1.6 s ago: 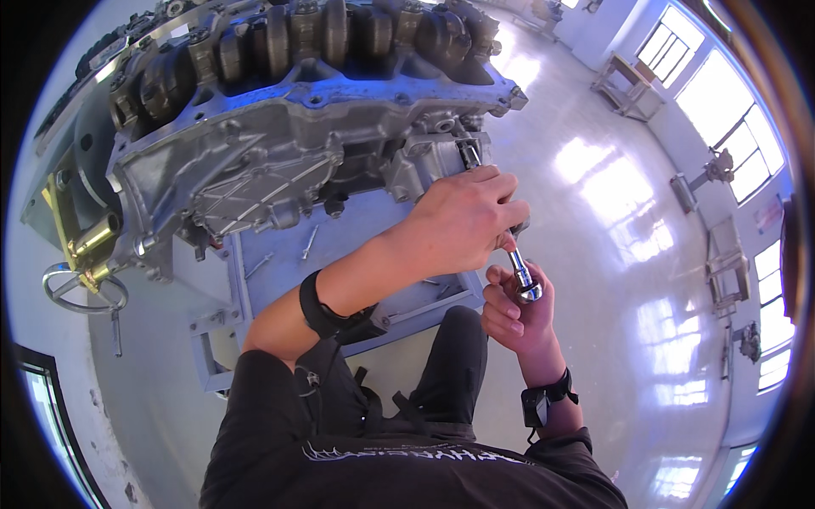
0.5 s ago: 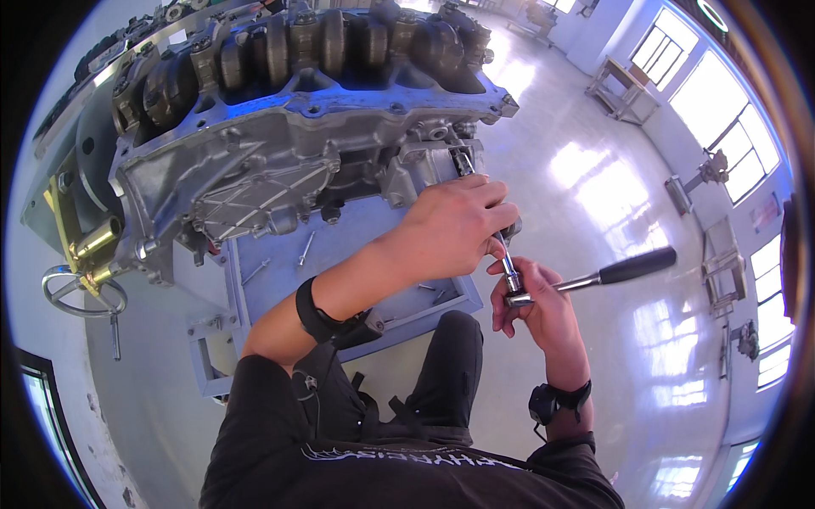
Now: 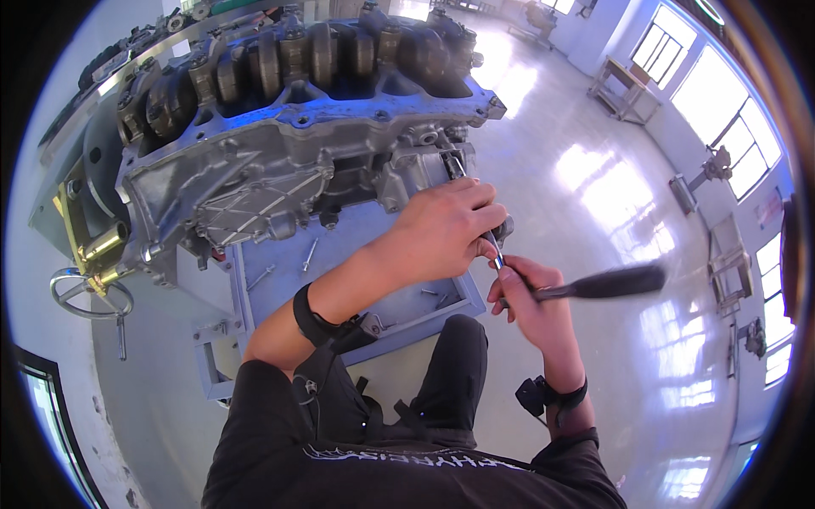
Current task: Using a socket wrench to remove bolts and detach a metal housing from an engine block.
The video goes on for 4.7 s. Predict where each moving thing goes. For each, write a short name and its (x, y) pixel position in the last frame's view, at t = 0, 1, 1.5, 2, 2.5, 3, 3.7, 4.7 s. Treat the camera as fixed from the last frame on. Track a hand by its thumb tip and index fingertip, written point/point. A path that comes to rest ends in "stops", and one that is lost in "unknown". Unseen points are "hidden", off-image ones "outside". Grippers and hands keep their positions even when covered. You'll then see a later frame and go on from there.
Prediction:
ratchet socket wrench with extension and black handle: (512, 282) (486, 281) (488, 286) (485, 290) (496, 278) (490, 275) (509, 284) (488, 288)
left hand: (488, 243)/(489, 221) (455, 183)/(458, 165) (437, 175)/(448, 164) (431, 177)/(445, 169) (432, 182)/(439, 181) (465, 200)/(469, 180) (479, 202)/(469, 183) (477, 205)/(473, 187)
right hand: (513, 263)/(491, 269) (488, 284)/(502, 249) (485, 283)/(498, 251) (478, 269)/(467, 270) (489, 275)/(490, 264) (503, 276)/(511, 247) (531, 246)/(489, 261) (471, 286)/(498, 247)

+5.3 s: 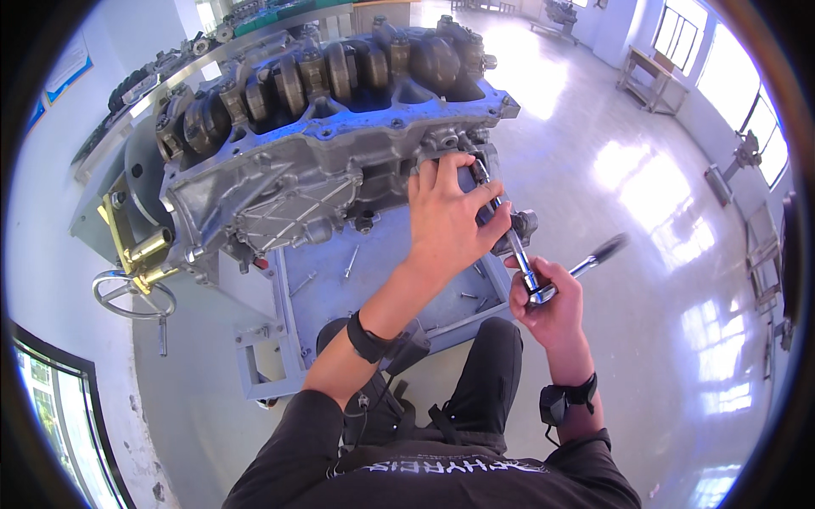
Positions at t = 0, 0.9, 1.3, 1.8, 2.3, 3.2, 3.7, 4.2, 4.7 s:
ratchet socket wrench with extension and black handle: (532, 285) (525, 285) (524, 287) (513, 287) (524, 290) (521, 286) (527, 287) (516, 279) (530, 296)
right hand: (550, 249)/(517, 257) (507, 270)/(510, 263) (537, 258)/(504, 267) (508, 283)/(520, 272) (530, 268)/(496, 266) (519, 278)/(526, 242) (534, 261)/(509, 260) (515, 282)/(525, 254) (533, 267)/(509, 267)

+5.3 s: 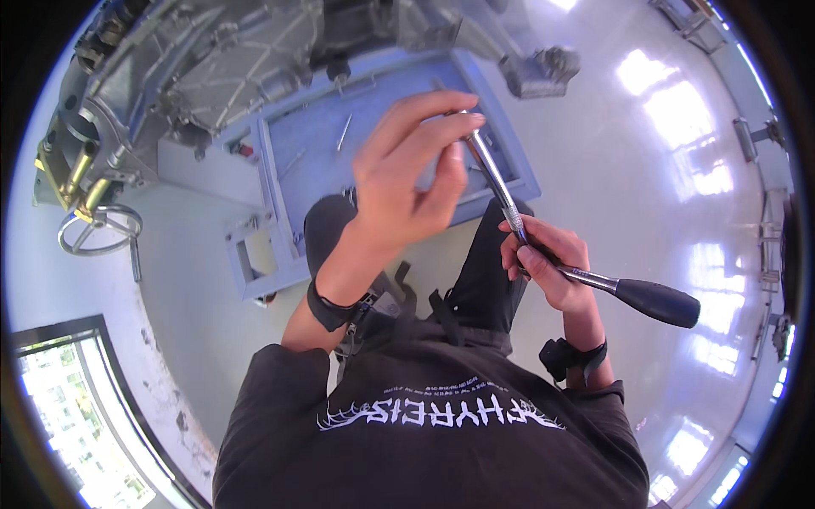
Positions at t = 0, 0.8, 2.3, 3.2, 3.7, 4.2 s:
ratchet socket wrench with extension and black handle: (526, 244) (494, 251) (497, 247) (500, 243) (469, 251) (483, 187)
long steel bolt: (442, 93) (431, 208) hidden hidden hidden hidden
left hand: (446, 139)/(473, 120) (429, 197)/(434, 191) (410, 213)/(402, 205) (404, 184)/(403, 190) (416, 158)/(427, 172) (449, 84)/(455, 104)
right hand: (525, 240)/(508, 215) (493, 234)/(484, 235) (497, 233)/(488, 236) (497, 226)/(488, 231) (462, 242)/(447, 236) (499, 149)/(448, 129)

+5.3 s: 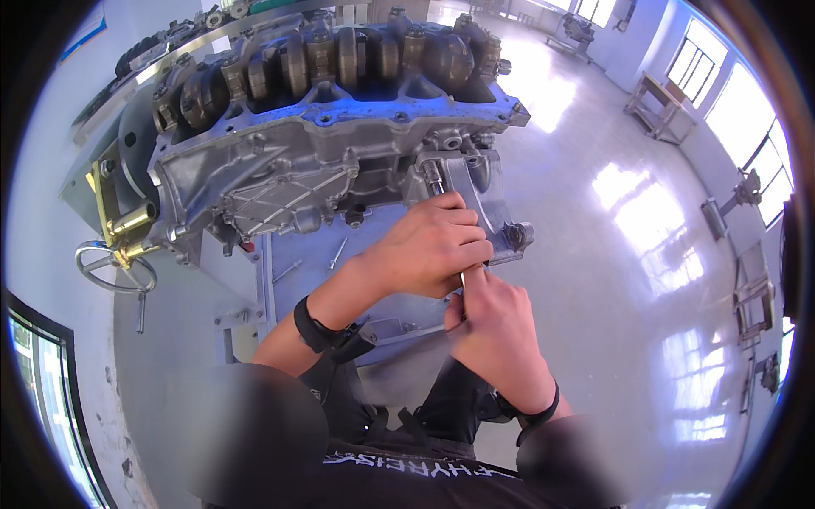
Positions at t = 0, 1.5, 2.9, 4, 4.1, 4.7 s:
ratchet socket wrench with extension and black handle: (463, 299) (479, 306) (470, 311) (467, 312) (467, 314) (457, 316)
left hand: (470, 264)/(473, 253) (436, 195)/(450, 226) (428, 178)/(437, 218) (424, 179)/(433, 225) stops
right hand: (451, 302)/(466, 286) (493, 277)/(461, 271) (494, 291)/(448, 300) (477, 294)/(439, 288) (474, 295)/(438, 286) (451, 316)/(467, 309)

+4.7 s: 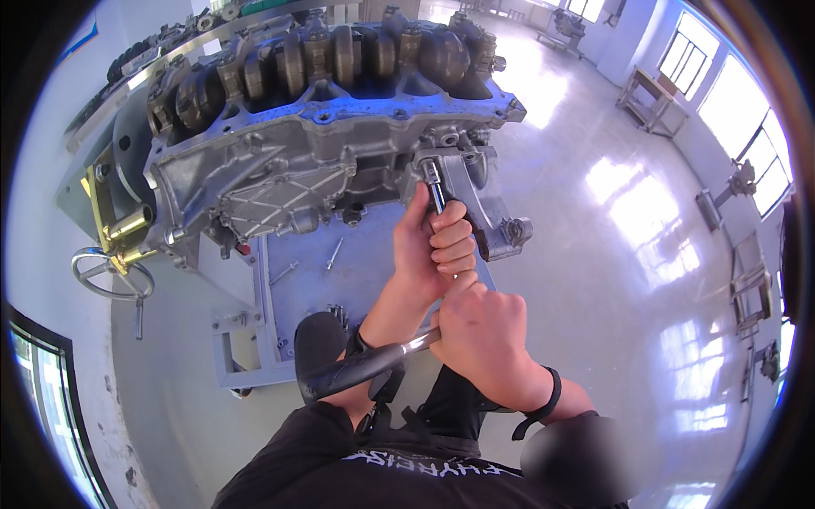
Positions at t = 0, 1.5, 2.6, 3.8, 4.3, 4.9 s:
ratchet socket wrench with extension and black handle: (456, 312) (448, 320) (513, 255) (511, 267) stops
left hand: (420, 178)/(431, 223) (394, 216)/(417, 231) (404, 172)/(441, 166) (410, 185)/(443, 193) (424, 212)/(402, 189) (430, 199)/(406, 181)
right hand: (450, 312)/(466, 304) (448, 311)/(434, 313) (520, 246)/(510, 235) (536, 235)/(511, 238) (528, 237)/(509, 239) (533, 231)/(512, 235)

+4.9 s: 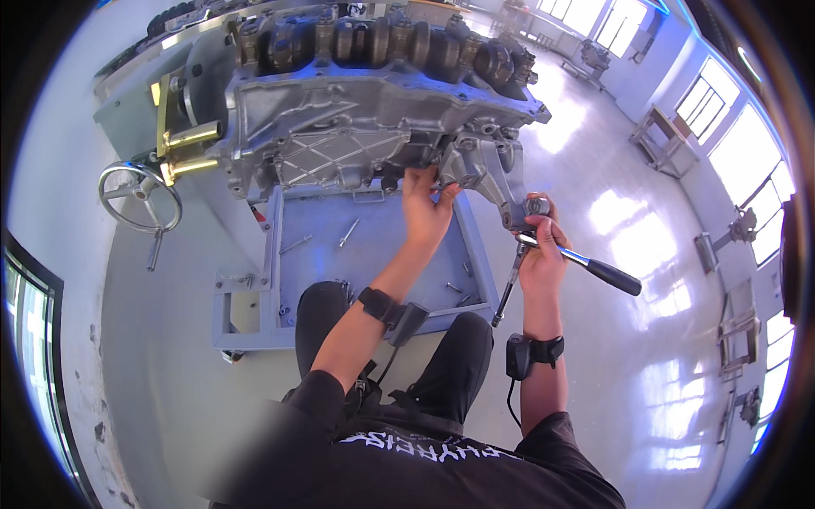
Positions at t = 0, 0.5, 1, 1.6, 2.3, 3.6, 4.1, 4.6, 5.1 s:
ratchet socket wrench with extension and black handle: (528, 244) (527, 244) (483, 306) (454, 317) (477, 374) (525, 272) (508, 269) (499, 274) (498, 269)
long steel bolt: (439, 187) (432, 192) (421, 185) (407, 176) (426, 221) hidden hidden hidden hidden
left hand: (460, 180)/(440, 162) (457, 183)/(438, 165) (421, 174)/(411, 159) (407, 156)/(403, 157) (430, 184)/(422, 155) (460, 183)/(468, 172) (458, 188)/(464, 169) (448, 196)/(471, 194) (473, 159)/(481, 187)
right hand: (548, 215)/(529, 217) (545, 214)/(525, 219) (502, 292)/(494, 285) (463, 298)/(451, 297) (472, 352)/(467, 364) (537, 246)/(512, 226) (528, 250)/(497, 217) (505, 266)/(501, 213) (490, 255)/(497, 235)

